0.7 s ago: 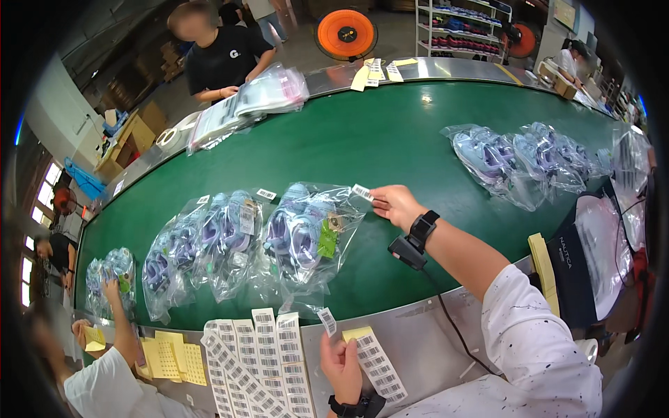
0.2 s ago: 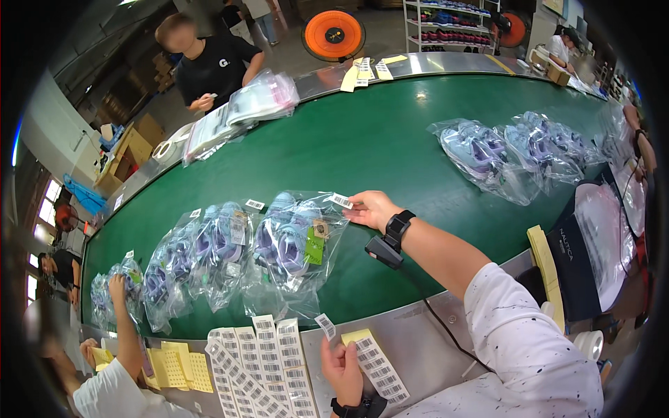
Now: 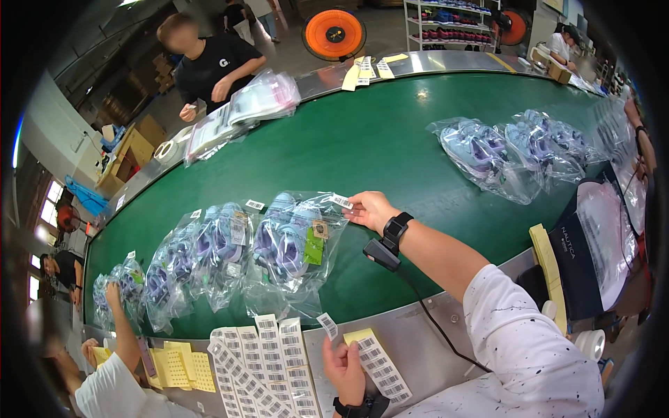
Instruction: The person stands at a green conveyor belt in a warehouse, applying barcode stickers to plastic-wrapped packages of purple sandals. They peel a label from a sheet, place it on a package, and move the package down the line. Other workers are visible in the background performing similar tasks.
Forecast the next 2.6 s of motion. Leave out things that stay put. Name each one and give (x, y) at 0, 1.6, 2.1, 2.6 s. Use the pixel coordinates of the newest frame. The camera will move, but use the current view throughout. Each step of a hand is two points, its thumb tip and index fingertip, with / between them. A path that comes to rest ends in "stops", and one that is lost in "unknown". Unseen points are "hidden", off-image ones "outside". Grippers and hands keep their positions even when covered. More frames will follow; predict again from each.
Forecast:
bagged purple sandals with green tag: (291, 241) (273, 267) (273, 267) hidden
bagged purple sandals: (477, 152) hidden (365, 241) (465, 217)
sheet of barcode stickers: (379, 367) (379, 350) (409, 339) hidden
white barcode sticker: (328, 325) (377, 322) hidden hidden
left hand: (353, 347)/(328, 334) (395, 349)/(379, 328) (388, 353)/(375, 330) (398, 344)/(378, 316)

